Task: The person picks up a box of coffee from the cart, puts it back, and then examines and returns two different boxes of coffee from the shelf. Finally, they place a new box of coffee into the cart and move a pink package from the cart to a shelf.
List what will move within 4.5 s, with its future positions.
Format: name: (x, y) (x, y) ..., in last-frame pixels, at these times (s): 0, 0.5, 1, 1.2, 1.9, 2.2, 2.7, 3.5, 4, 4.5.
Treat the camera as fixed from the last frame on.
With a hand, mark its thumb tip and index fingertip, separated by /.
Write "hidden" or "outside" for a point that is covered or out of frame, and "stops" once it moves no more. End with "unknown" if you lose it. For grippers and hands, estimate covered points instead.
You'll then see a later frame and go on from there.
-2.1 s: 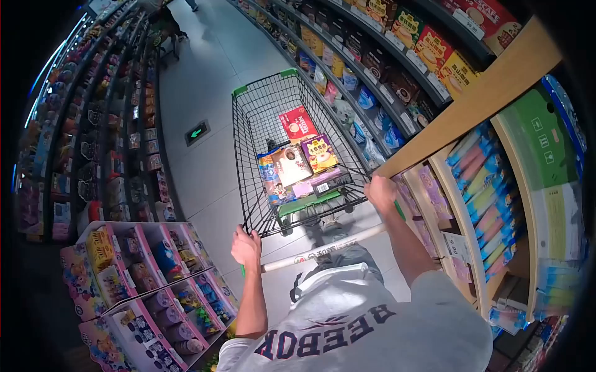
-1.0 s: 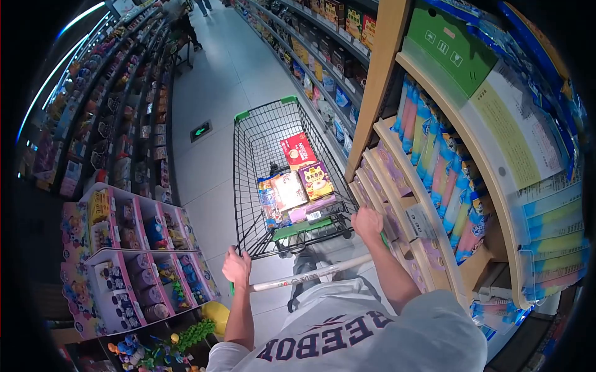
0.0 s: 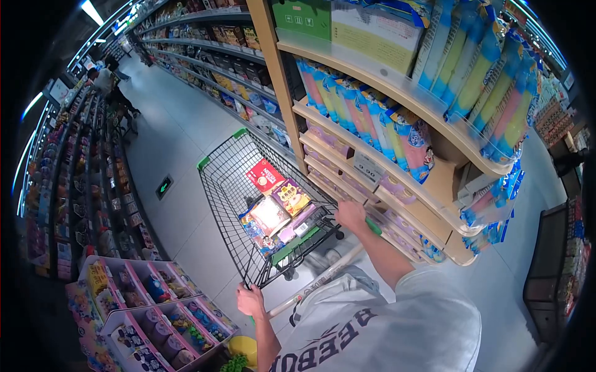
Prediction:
wire shopping cart with green trim: (272, 212) (280, 222) (287, 225) (286, 224) (285, 221) (281, 222) (277, 214) (254, 194) (231, 186) (223, 168)
black coconut latte coffee box: (307, 224) (307, 224) (307, 224) (307, 224) (307, 224) (320, 236) (304, 214) (281, 188) (264, 173) (243, 156)
left hand: (252, 287)/(242, 287) (259, 300)/(252, 297) (268, 304)/(260, 303) (269, 305)/(263, 306) (268, 304)/(263, 305) (267, 304)/(262, 305) (266, 293)/(263, 295) (240, 266)/(238, 270) (219, 245)/(216, 249) (207, 225)/(202, 225)
right hand: (338, 213)/(342, 208) (351, 230)/(355, 223) (361, 235)/(365, 228) (362, 236)/(367, 227) (336, 238)/(335, 235) (338, 236)/(334, 233) (307, 211)/(299, 197) (292, 167)/(300, 160) (272, 153)/(282, 146) (252, 135)/(260, 129)

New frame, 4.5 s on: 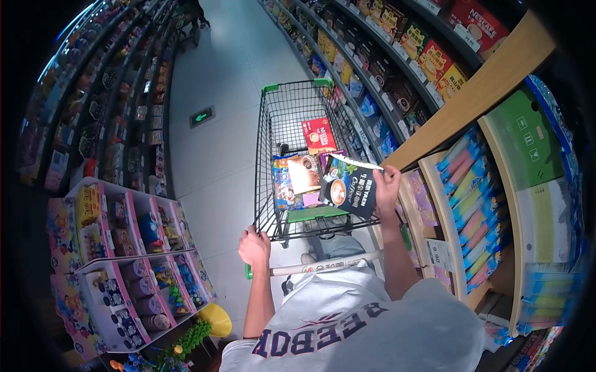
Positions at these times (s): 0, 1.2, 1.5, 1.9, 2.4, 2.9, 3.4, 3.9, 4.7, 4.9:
wire shopping cart with green trim: (309, 172) (306, 106) (296, 99) (287, 97) (292, 97) (292, 96) (296, 96) stops
black coconut latte coffee box: (350, 186) (324, 130) (317, 128) (312, 100) (349, 70) (392, 85) (405, 92) (414, 106) (418, 114) (418, 115)
left hand: (261, 234)/(254, 230) (248, 156)/(239, 153) (241, 148)/(233, 145) (233, 141)/(225, 138) (234, 138)/(228, 136) (239, 140)/(232, 132) (256, 133)/(254, 134) (258, 132)/(256, 133) stops
right hand: (376, 171)/(385, 166) (334, 135)/(331, 127) (325, 135)/(322, 129) (320, 110)/(325, 97) (360, 83)/(370, 76) (396, 98)/(406, 89) (410, 105)/(418, 98) (415, 111)/(422, 107) (405, 106)/(414, 102) (402, 102)/(411, 99)

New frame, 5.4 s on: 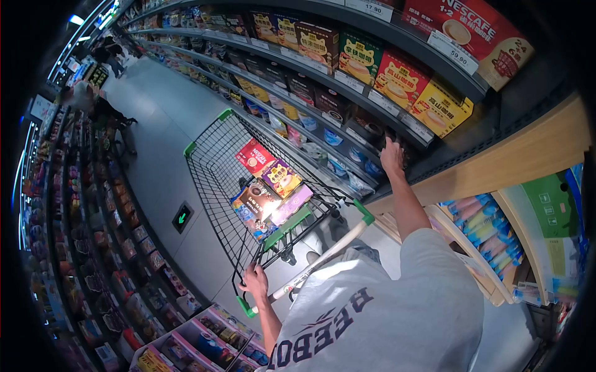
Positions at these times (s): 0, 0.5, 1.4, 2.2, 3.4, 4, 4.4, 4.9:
wire shopping cart with green trim: (264, 197) (264, 197) (259, 197) (245, 202) (256, 201) stops
brown YAEN coffee box: (260, 199) (260, 199) (260, 199) (254, 200) (258, 191) (271, 219) (279, 222) (286, 224)
left hand: (259, 266)/(255, 263) (258, 265)/(255, 262) (259, 266)/(255, 263) (269, 265)/(251, 259) (267, 271)/(249, 261) (253, 248)/(243, 234) (255, 248)/(255, 235) (266, 254)/(259, 240)
right hand: (383, 149)/(387, 138) (384, 149)/(392, 148) (296, 188)/(292, 172) (260, 196)/(244, 183) (273, 195)/(283, 180) (289, 228)/(302, 213) (298, 231)/(311, 219) (309, 228)/(317, 217)

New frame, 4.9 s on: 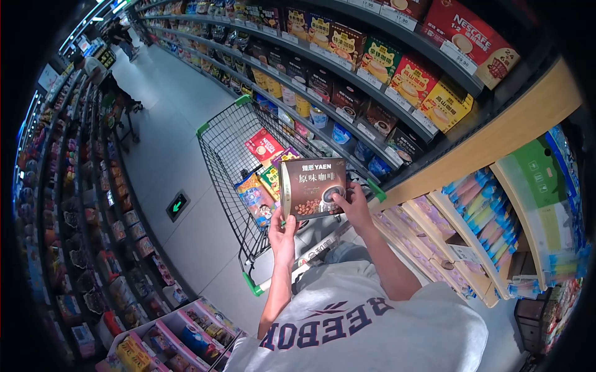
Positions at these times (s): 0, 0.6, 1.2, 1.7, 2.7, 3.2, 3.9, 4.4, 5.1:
brown YAEN coffee box: (314, 188) (322, 188) (329, 170) (327, 168) (326, 178) (324, 186) (327, 177) (341, 153) (370, 130)
left hand: (292, 216)/(283, 206) (296, 216)/(283, 203) (301, 194)/(287, 185) (307, 194)/(287, 182) (304, 206)/(292, 189) (274, 183)/(271, 173) (313, 204)/(289, 177) (305, 194)/(287, 175) (287, 212)/(286, 213)
right hand: (335, 193)/(341, 187) (346, 174)/(350, 158) (351, 156)/(354, 147) (355, 150)/(353, 148) (360, 164)/(350, 149) (344, 179)/(342, 154) (346, 177)/(356, 141) (356, 163)/(358, 141) (375, 136)/(375, 124)

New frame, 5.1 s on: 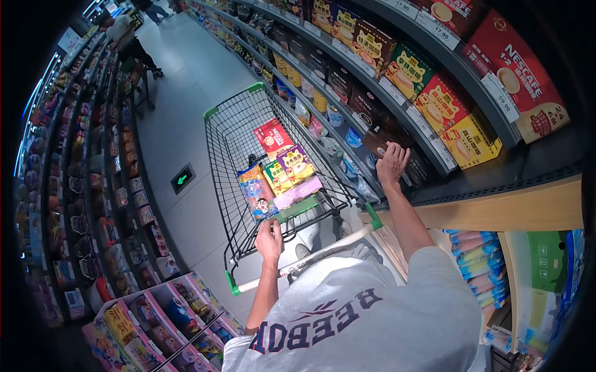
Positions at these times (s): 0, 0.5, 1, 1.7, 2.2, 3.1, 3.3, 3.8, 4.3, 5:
brown YAEN coffee box: (382, 149) (387, 135) (388, 137) (384, 132) (384, 133) (384, 131) (381, 130) (394, 137) stops
left hand: (276, 223)/(275, 223) (275, 222)/(275, 223) (275, 223)/(274, 223) (274, 223)/(273, 225) (274, 222)/(273, 224) (274, 223)/(274, 224) (274, 223)/(273, 225) (275, 223)/(275, 225) (280, 226)/(280, 227) (284, 231)/(284, 232)
right hand: (386, 156)/(389, 144) (388, 142)/(396, 132) (391, 136)/(403, 129) (381, 124)/(396, 114) (383, 128)/(395, 123) (380, 125)/(394, 124) (371, 129)/(387, 122) (332, 181)/(335, 169) stops

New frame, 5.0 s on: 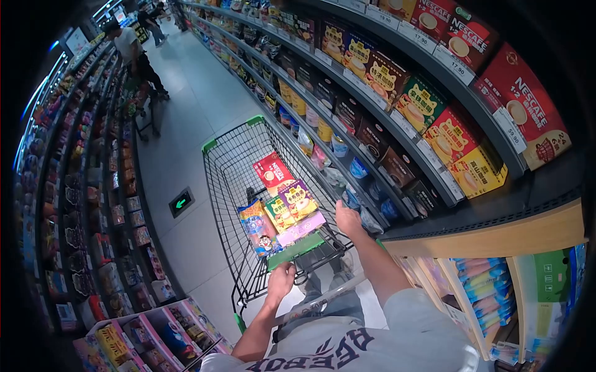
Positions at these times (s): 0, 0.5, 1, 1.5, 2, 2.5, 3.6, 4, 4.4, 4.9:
wire shopping cart with green trim: (277, 214) (272, 219) (262, 202) (248, 158) (238, 139) (236, 131) (237, 127) (235, 129) (237, 128) (240, 129)
purple and yellow coffee box: (299, 199) (299, 199) (299, 199) (299, 199) (268, 159) (268, 160) (342, 61) (361, 56) stops
left hand: (292, 267)/(291, 267) (276, 278)/(271, 272) (261, 272)/(258, 266) (248, 226)/(246, 224) (240, 189)/(238, 185) (237, 175)/(236, 172) (231, 178)/(230, 177) (231, 177)/(230, 177) (235, 176)/(233, 175) (238, 178)/(237, 177)
right hand: (342, 211)/(341, 206) (340, 214)/(340, 204) (328, 197)/(330, 186) (302, 155)/(302, 137) (264, 141)/(256, 131) (259, 129)/(252, 125) (331, 40)/(331, 25) (351, 40)/(353, 29) (354, 43)/(355, 36) (360, 44)/(363, 38)

